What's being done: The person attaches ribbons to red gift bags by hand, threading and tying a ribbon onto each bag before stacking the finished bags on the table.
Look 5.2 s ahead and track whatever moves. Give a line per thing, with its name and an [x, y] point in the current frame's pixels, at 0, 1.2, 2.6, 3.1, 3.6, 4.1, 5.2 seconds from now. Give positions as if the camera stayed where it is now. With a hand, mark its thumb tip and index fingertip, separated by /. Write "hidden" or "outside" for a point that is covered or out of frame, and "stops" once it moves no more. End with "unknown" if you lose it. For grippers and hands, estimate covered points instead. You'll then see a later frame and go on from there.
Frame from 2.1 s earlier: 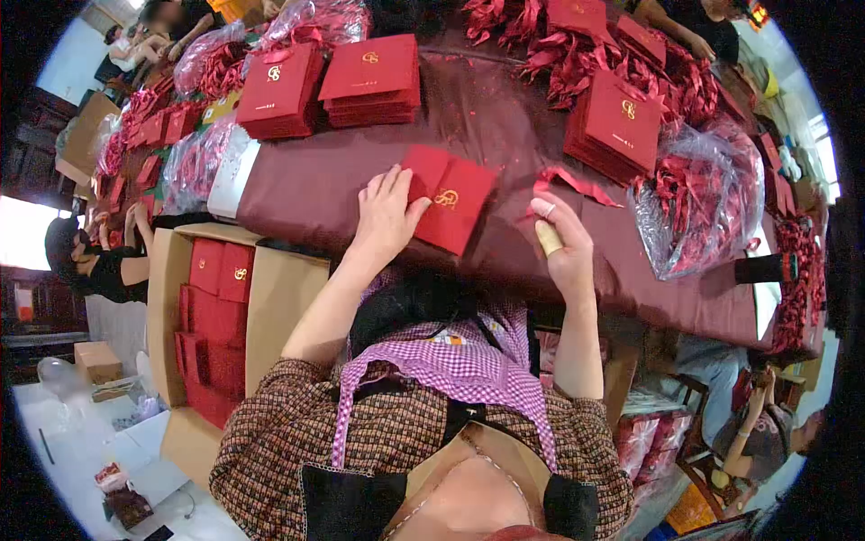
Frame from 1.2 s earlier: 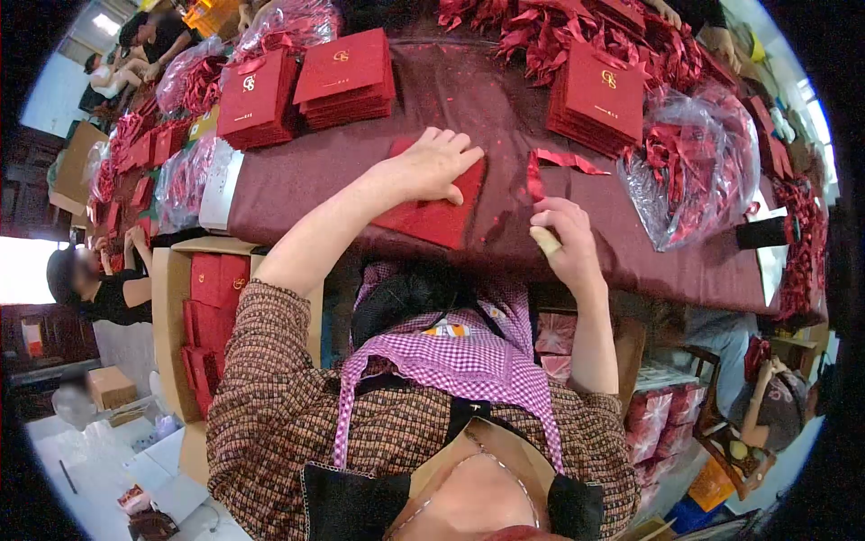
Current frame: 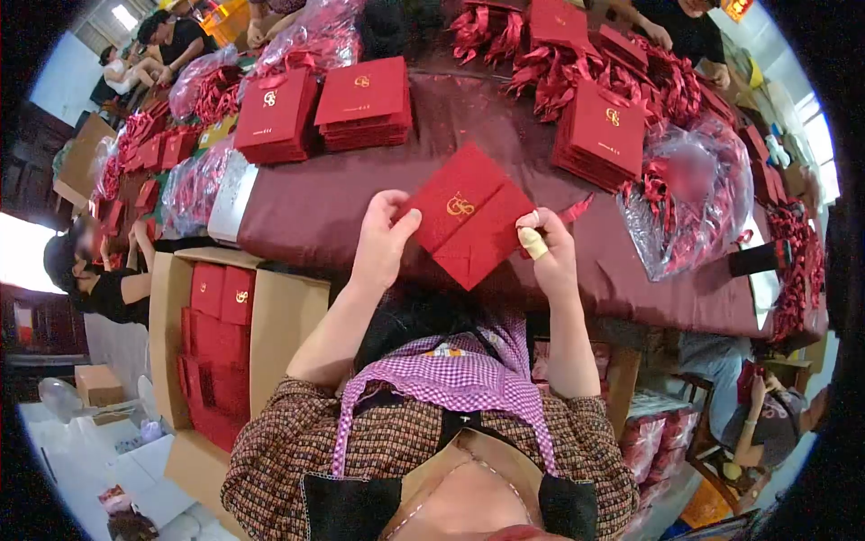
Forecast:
red gift bag with gold logo: [466, 216] [459, 229] [466, 247] [472, 271] [478, 262] [471, 252] [473, 225]
red satin ribbon: [573, 211] [556, 210] [559, 218] [494, 241] [458, 208] [477, 212] [460, 192]
left hand: [417, 211]/[411, 198] [438, 212]/[442, 195] [454, 218]/[458, 205] [450, 224]/[451, 222] [425, 223]/[420, 218] [429, 238]/[423, 233] [428, 219]/[423, 216]
right hand: [521, 228]/[523, 228] [476, 217]/[478, 209] [474, 224]/[479, 214] [476, 221]/[477, 215] [489, 205]/[485, 200] [553, 220]/[543, 208] [546, 239]/[545, 225]

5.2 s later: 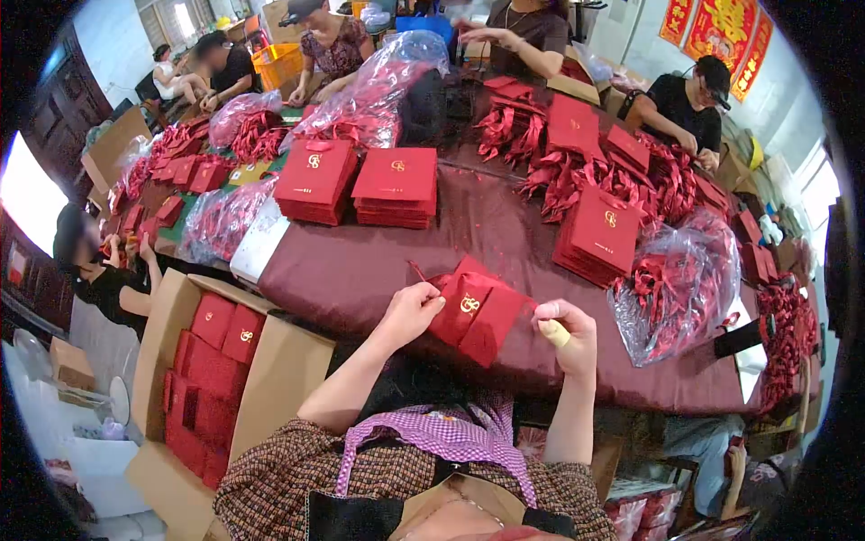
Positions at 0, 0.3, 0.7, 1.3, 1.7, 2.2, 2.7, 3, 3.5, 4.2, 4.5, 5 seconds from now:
red gift bag with gold logo: [477, 310] [476, 315] [472, 308] [474, 306] [472, 306] [474, 309] [475, 312] [475, 312] [476, 335] [481, 369] [464, 365] [476, 317]
red satin ribbon: [470, 280] [478, 286] [470, 286] [474, 284] [473, 284] [474, 290] [479, 293] [481, 292] [461, 302] [481, 325] [477, 311] [443, 271]
left hand: [439, 300]/[434, 297] [439, 319]/[450, 305] [438, 322]/[452, 308] [440, 323]/[451, 304] [440, 328]/[451, 308] [440, 331]/[454, 315] [449, 333]/[458, 320] [449, 331]/[460, 320] [453, 333]/[460, 328] [420, 297]/[424, 289] [456, 336]/[468, 321] [446, 293]/[449, 289]
right hand: [539, 325]/[539, 313] [521, 328]/[522, 317] [466, 330]/[469, 321] [465, 325]/[470, 320] [463, 324]/[468, 321] [465, 334]/[470, 329] [470, 330]/[474, 331] [471, 334]/[475, 332] [484, 327]/[483, 307] [500, 334]/[504, 334] [495, 324]/[487, 330] [629, 283]/[629, 273]

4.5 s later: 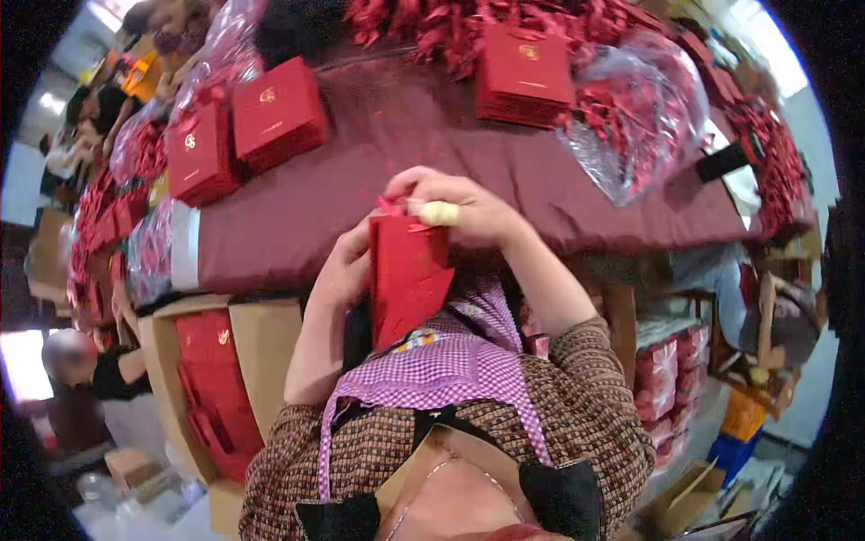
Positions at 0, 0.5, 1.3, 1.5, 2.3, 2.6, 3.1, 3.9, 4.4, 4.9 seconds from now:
red gift bag with gold logo: [408, 273] [406, 211] [398, 216] [393, 216] [392, 210] [388, 210] [387, 210] [382, 218] [385, 226] [386, 226]
red satin ribbon: [392, 207] [345, 177] [346, 183] [343, 178] [343, 173] [338, 176] [342, 174] [343, 177] [328, 213] [342, 185]
red satin ribbon: hidden hidden hidden hidden hidden hidden [538, 138] [429, 195] [476, 208] [477, 208]
bunch of red ribbons: [604, 115] [604, 115] [597, 134] [584, 149] stops
left hand: [389, 242]/[397, 220] [359, 201]/[361, 195] [350, 214]/[346, 196] [348, 209]/[343, 189] [347, 207]/[338, 194] [351, 205]/[341, 196] [348, 201]/[345, 197] [350, 215]/[348, 194] [285, 194]/[248, 162] [338, 184]/[330, 184]
right hand: [418, 213]/[415, 223] [577, 115]/[574, 104] [601, 161]/[591, 151] [579, 182]/[561, 161] [589, 182]/[578, 161] [552, 132]/[562, 127] [554, 133]/[554, 120] [441, 184]/[439, 169] [402, 238]/[395, 229] [402, 237]/[395, 227]

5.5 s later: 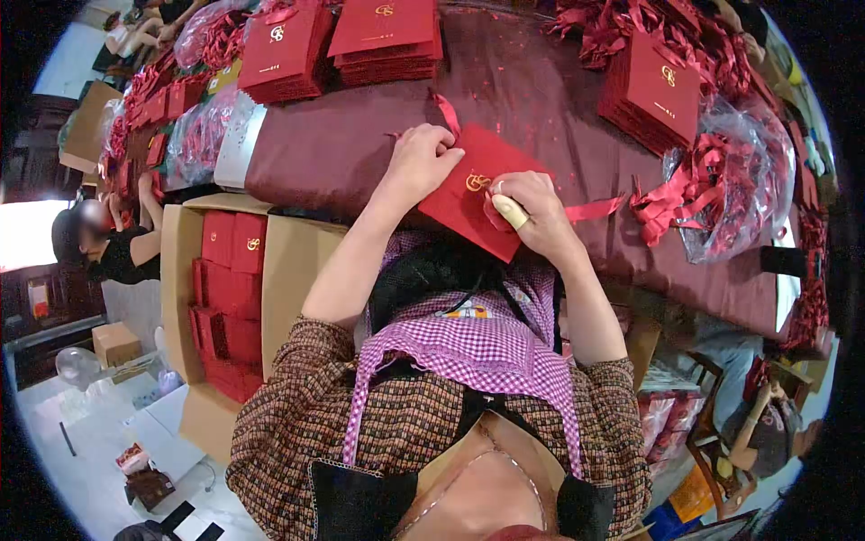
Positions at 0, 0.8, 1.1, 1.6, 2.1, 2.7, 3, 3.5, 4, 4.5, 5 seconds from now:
red gift bag with gold logo: [481, 191] [488, 196] [486, 199] [488, 208] [496, 226] [508, 231] [503, 234] [506, 240] [513, 219] [518, 195] [501, 177]
red satin ribbon: [446, 114] [451, 110] [454, 108] [459, 109] [480, 117] [499, 120] [499, 126] [510, 146] [532, 121] [511, 110] [486, 98]
red satin ribbon: [584, 212] [597, 218] [592, 218] [598, 216] [614, 226] [563, 239] [565, 246] [467, 165] [529, 224] [545, 187] [522, 163]
left hand: [458, 151]/[448, 143] [460, 161]/[458, 151] [470, 163]/[469, 147] [474, 172]/[477, 154] [475, 174]/[484, 158] [489, 178]/[497, 169] [488, 178]/[491, 173] [418, 130]/[429, 135] [420, 137]/[424, 129] [469, 176]/[465, 161] [448, 162]/[445, 155]
right hand: [497, 204]/[497, 194] [514, 186]/[514, 171] [502, 177]/[501, 168] [504, 177]/[504, 171] [506, 174]/[518, 178] [519, 168]/[516, 148] [521, 180]/[514, 169] [527, 197]/[524, 191] [544, 153]/[538, 149] [534, 128]/[527, 120] [565, 249]/[550, 234]

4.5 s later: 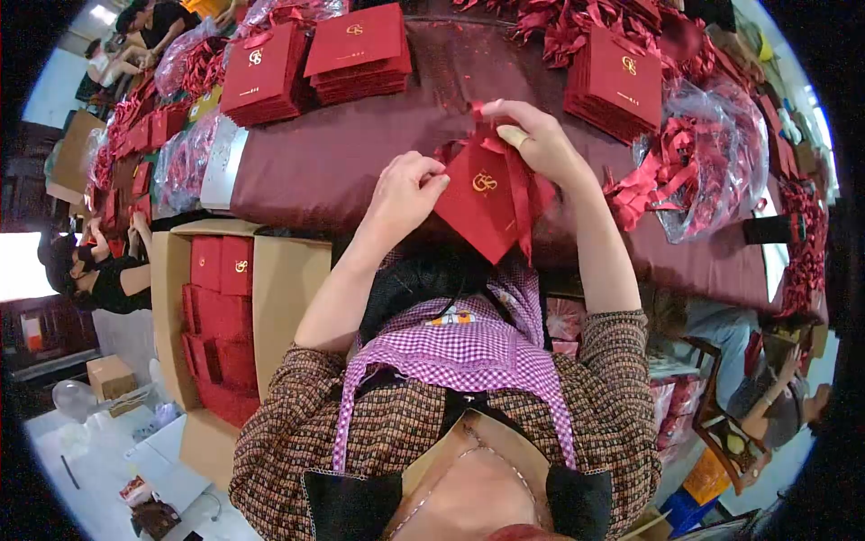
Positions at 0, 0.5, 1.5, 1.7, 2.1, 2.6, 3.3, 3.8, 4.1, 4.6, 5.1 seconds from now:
red gift bag with gold logo: [491, 193] [474, 179] [480, 159] [480, 156] [482, 150] [485, 153] [492, 161] [507, 172] [496, 181] [501, 265] [512, 221]
red satin ribbon: [477, 114] [454, 105] [448, 96] [448, 92] [453, 96] [441, 103] [443, 99] [475, 98] [475, 100] [535, 157] [564, 141]
red satin ribbon: [516, 183] [493, 163] [492, 135] [492, 132] [487, 129] [485, 140] [489, 135] [504, 145] [488, 147] [450, 213] [478, 161]
left hand: [443, 179]/[438, 166] [423, 169]/[420, 162] [433, 175]/[437, 164] [437, 178]/[441, 166] [438, 176]/[440, 165] [450, 186]/[451, 174] [453, 190]/[456, 180] [452, 193]/[458, 188] [447, 195]/[452, 186] [421, 170]/[423, 183] [379, 145]/[384, 133]
right hand: [501, 128]/[493, 121] [542, 241]/[525, 228] [467, 191]/[469, 181] [468, 188]/[469, 182] [467, 191]/[471, 189] [467, 190]/[476, 191] [478, 201]/[486, 192] [480, 216]/[490, 202] [490, 215]/[506, 191] [484, 244]/[489, 240] [504, 169]/[505, 174]

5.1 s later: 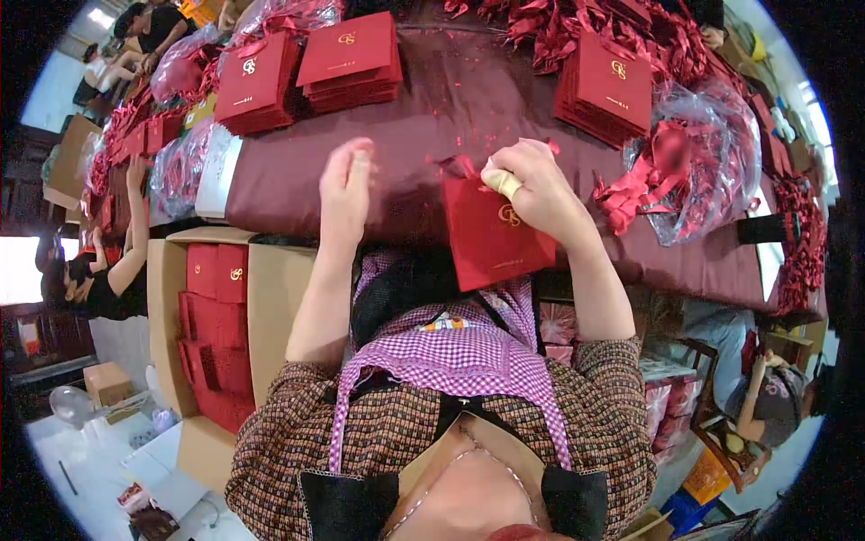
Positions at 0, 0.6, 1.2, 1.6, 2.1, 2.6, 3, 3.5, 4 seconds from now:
red gift bag with gold logo: [500, 227] [471, 233] [465, 254] [464, 172] [537, 151] [500, 144] [631, 42] [619, 81] [603, 97]
red satin ribbon: [551, 147] [448, 158] [555, 228] [493, 70] [533, 59] [514, 72] hidden hidden hidden
red satin ribbon: [466, 169] [478, 180] [482, 208] [435, 116] [497, 108] [475, 101] hidden hidden hidden
left hand: [369, 154]/[374, 142] [429, 183]/[443, 183] [442, 196]/[459, 194] [394, 140]/[412, 133] [472, 135]/[479, 125] [441, 121]/[456, 113] outside [616, 73]/[617, 53] [608, 89]/[606, 68]
right hand: [491, 177]/[493, 181] [511, 167]/[515, 167] [473, 181]/[462, 171] [605, 147]/[589, 120] [579, 173]/[575, 147] [561, 206]/[579, 148] [670, 96]/[653, 52] [632, 116]/[627, 83] unknown

